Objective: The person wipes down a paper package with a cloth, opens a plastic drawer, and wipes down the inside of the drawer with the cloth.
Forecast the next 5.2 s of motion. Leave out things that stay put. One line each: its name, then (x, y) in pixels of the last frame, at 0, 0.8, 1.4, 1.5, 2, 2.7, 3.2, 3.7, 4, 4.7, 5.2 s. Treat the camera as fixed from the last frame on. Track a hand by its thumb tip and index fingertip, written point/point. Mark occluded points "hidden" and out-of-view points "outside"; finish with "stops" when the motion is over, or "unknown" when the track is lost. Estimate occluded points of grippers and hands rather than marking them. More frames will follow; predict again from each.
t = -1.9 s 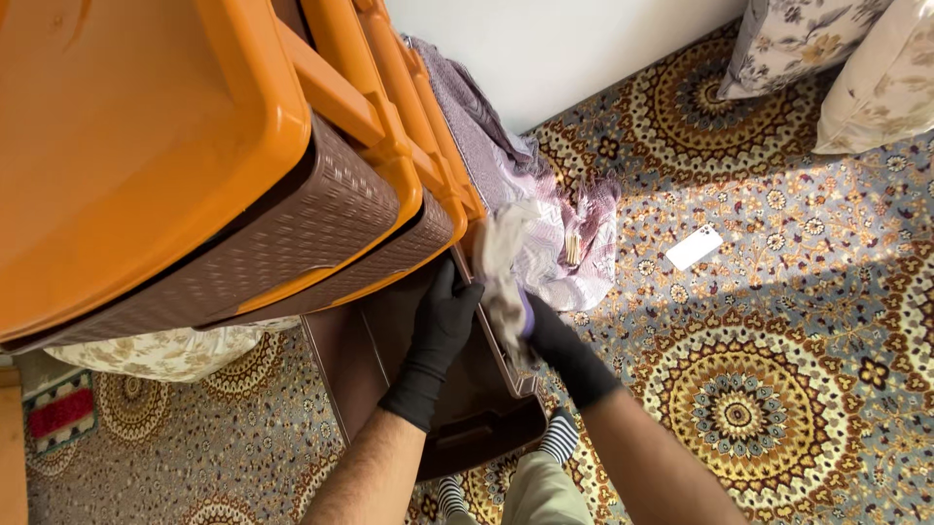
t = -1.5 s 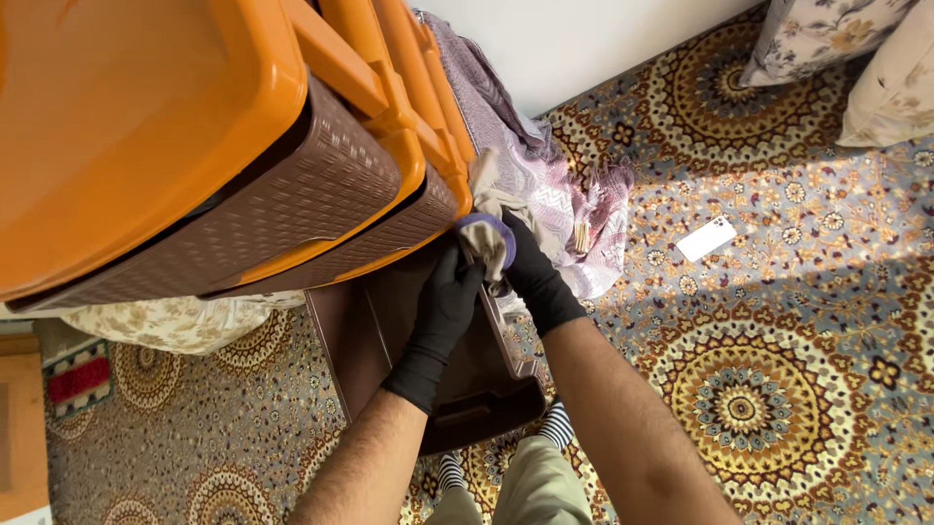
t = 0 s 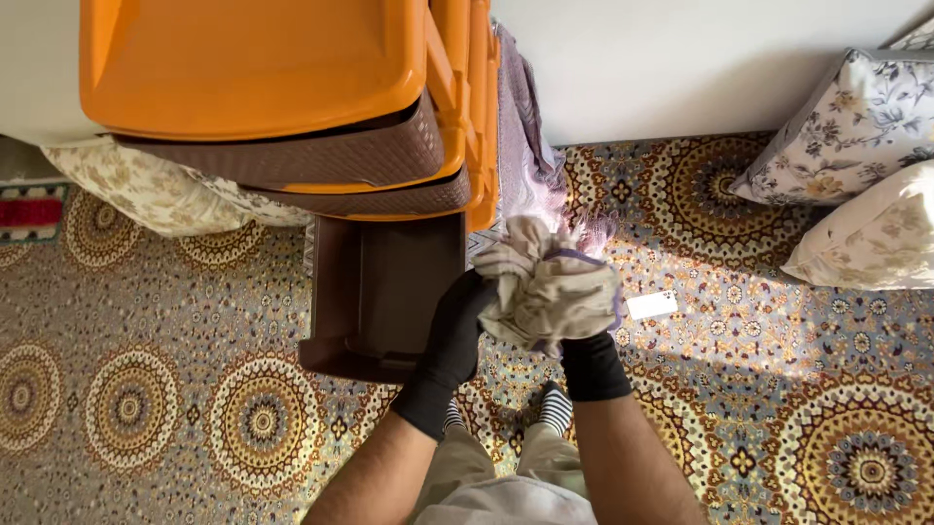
beige cloth with purple trim: (547, 289) (513, 250) (490, 287) (498, 319) (494, 297) (493, 304) (488, 322) (483, 307) (476, 234) (387, 288) (353, 246)
left hand: (480, 289)/(489, 273) (487, 322)/(474, 285) (481, 319)/(469, 276) (480, 316)/(468, 275) (480, 307)/(465, 274) (473, 303)/(468, 276) (470, 315)/(461, 276) (467, 313)/(461, 279) (462, 307)/(453, 281) (292, 303)/(268, 261) (294, 310)/(299, 286)
right hand: (582, 271)/(550, 247) (526, 230)/(514, 234) (495, 272)/(488, 281) (490, 307)/(478, 315) (484, 308)/(488, 285) (490, 277)/(484, 280) (494, 279)/(480, 280) (486, 283)/(478, 285) (489, 228)/(486, 220) (398, 282)/(410, 279) (346, 234)/(364, 219)

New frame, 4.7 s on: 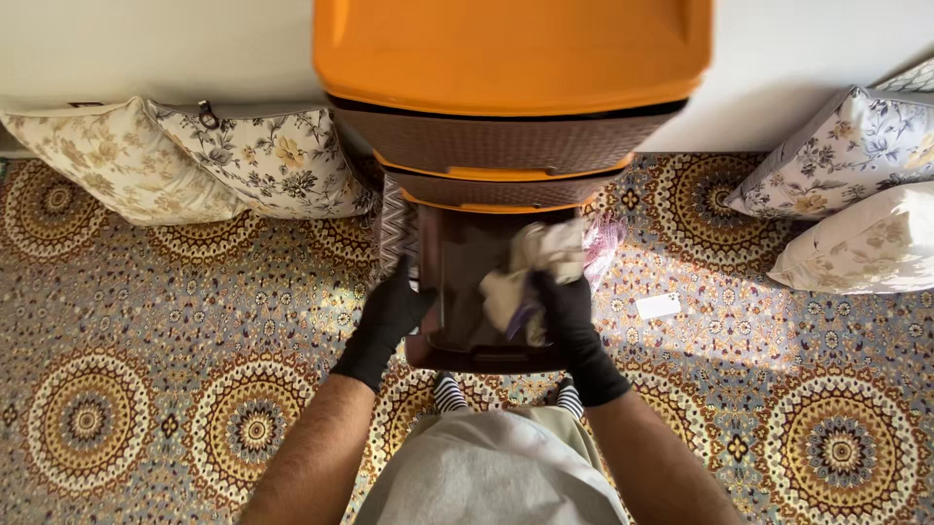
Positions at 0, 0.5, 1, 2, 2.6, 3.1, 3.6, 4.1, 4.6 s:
beige cloth with purple trim: (530, 274) (464, 238) (463, 284) (462, 311) (443, 326) (479, 297) (516, 231) (501, 327) (525, 338)
left hand: (435, 286)/(408, 244) (418, 296)/(417, 272) (418, 285)/(416, 276) (418, 322)/(414, 324) (421, 316)/(421, 316) (420, 311)/(417, 310) (417, 311)/(417, 305) (415, 310)/(414, 309) (419, 307)/(412, 314)
right hand: (548, 269)/(551, 267) (453, 224)/(464, 210) (450, 291)/(453, 263) (450, 344)/(462, 318) (432, 356)/(439, 342) (479, 312)/(484, 282) (434, 212)/(454, 190) (477, 342)/(479, 329) (502, 362)/(504, 359)

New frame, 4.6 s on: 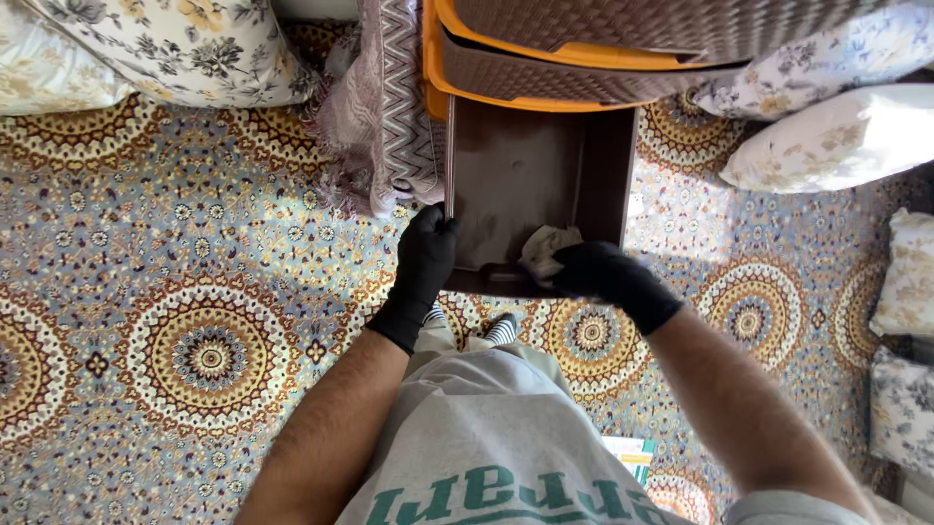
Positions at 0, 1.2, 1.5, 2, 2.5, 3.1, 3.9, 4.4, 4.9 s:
beige cloth with purple trim: (547, 251) (605, 185) (569, 178) (574, 168) (594, 175) (606, 167) (535, 197) (405, 139) (412, 107)
left hand: (457, 219)/(445, 228) (468, 221)/(449, 232) (467, 220)/(448, 227) (614, 176)/(594, 118) (597, 124)/(595, 128) (610, 148)/(605, 148) (538, 198)/(533, 181) (411, 157)/(412, 143) (419, 123)/(420, 103)
right hand: (539, 277)/(535, 274) (625, 194)/(632, 178) (626, 223)/(651, 197) (626, 243)/(625, 241) (617, 230)/(610, 219) (611, 224)/(611, 216) (550, 230)/(559, 187) (461, 158)/(445, 131) (421, 192)/(441, 139)

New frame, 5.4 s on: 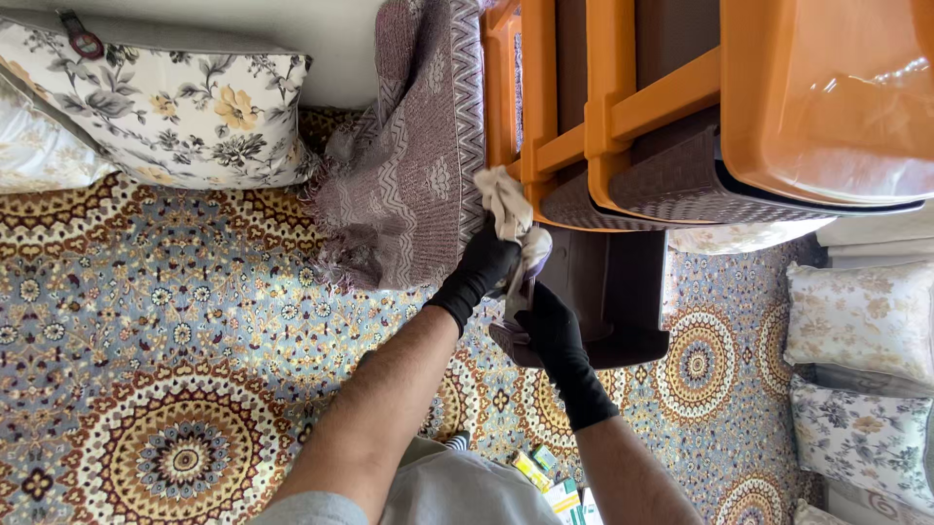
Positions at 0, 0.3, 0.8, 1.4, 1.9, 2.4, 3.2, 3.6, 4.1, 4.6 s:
beige cloth with purple trim: (514, 230) (502, 297) (502, 309) (678, 315) (596, 276) (572, 274) (595, 338) (636, 310) (616, 256) (599, 358)
left hand: (537, 233)/(531, 242) (514, 325)/(514, 317) (504, 327)/(494, 322) (646, 339)/(630, 310) (570, 294)/(553, 282) (580, 291)/(561, 285) (575, 283)/(552, 290) (559, 328)/(535, 324) (570, 314)/(545, 324) (549, 315)/(543, 303)
right hand: (520, 319)/(526, 283) (525, 320)/(529, 289) (528, 320)/(534, 287) (708, 324)/(689, 311) (602, 304)/(607, 260) (571, 280)/(568, 271) (610, 344)/(606, 337) (651, 307)/(641, 290) (616, 277)/(602, 275) (620, 367)/(611, 360)

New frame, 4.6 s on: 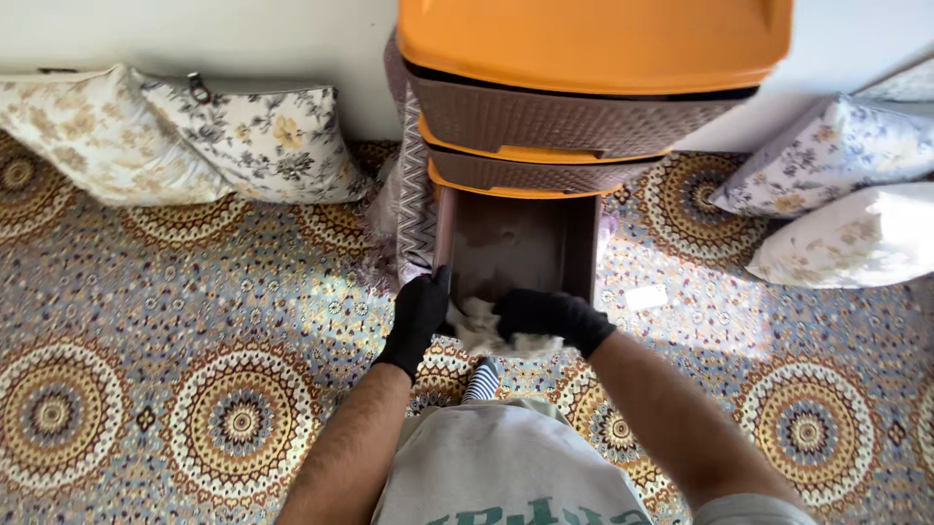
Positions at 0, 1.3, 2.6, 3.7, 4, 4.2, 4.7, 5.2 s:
beige cloth with purple trim: (493, 330) (494, 259) (538, 266) outside (854, 395) (807, 356) (827, 290) (760, 297)
left hand: (440, 280)/(440, 271) (440, 271)/(426, 273) (547, 272)/(536, 232) (824, 288)/(808, 250) (742, 319)/(732, 283) (739, 318)/(726, 270) (792, 286)/(799, 263) (687, 266)/(678, 231)
right hand: (506, 337)/(501, 330) (498, 291)/(494, 286) (614, 340)/(622, 321) outside (927, 381)/outside (883, 365)/(865, 360) (880, 346)/(847, 313) (827, 317)/(794, 297)

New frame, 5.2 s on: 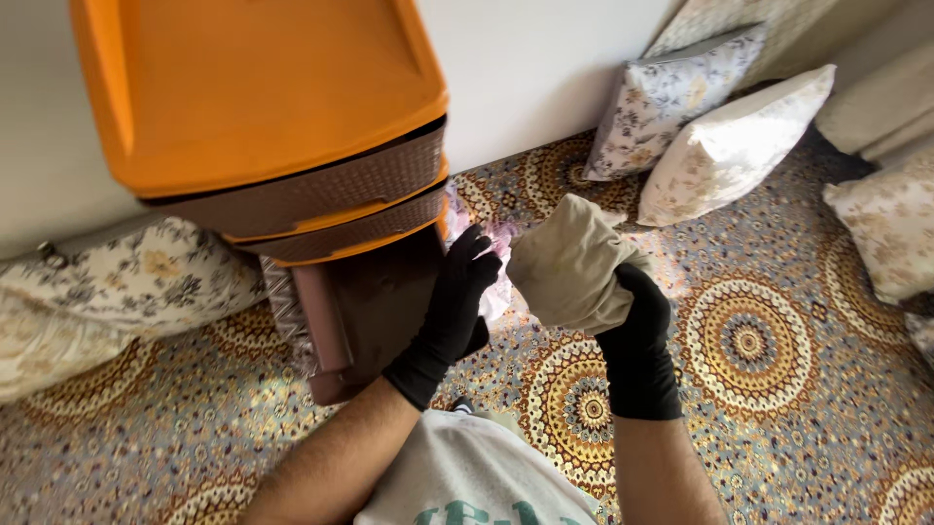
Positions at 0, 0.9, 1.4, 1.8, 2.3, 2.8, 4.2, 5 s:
beige cloth with purple trim: (572, 267) (424, 303) (370, 295) (362, 277) (332, 299) (406, 278) (399, 298) (455, 281)
left hand: (491, 264)/(482, 234) (365, 300)/(340, 285) (322, 320)/(305, 309) (313, 322)/(303, 313) (317, 319)/(319, 318) (321, 310)/(319, 317) (429, 329)/(401, 273) (468, 277)/(460, 270)
right hand: (624, 267)/(599, 257) (445, 285)/(435, 284) (358, 325)/(356, 281) (348, 244)/(360, 240) (324, 291)/(326, 281) (393, 276)/(414, 255) (510, 321)/(505, 317) (495, 314)/(479, 307)

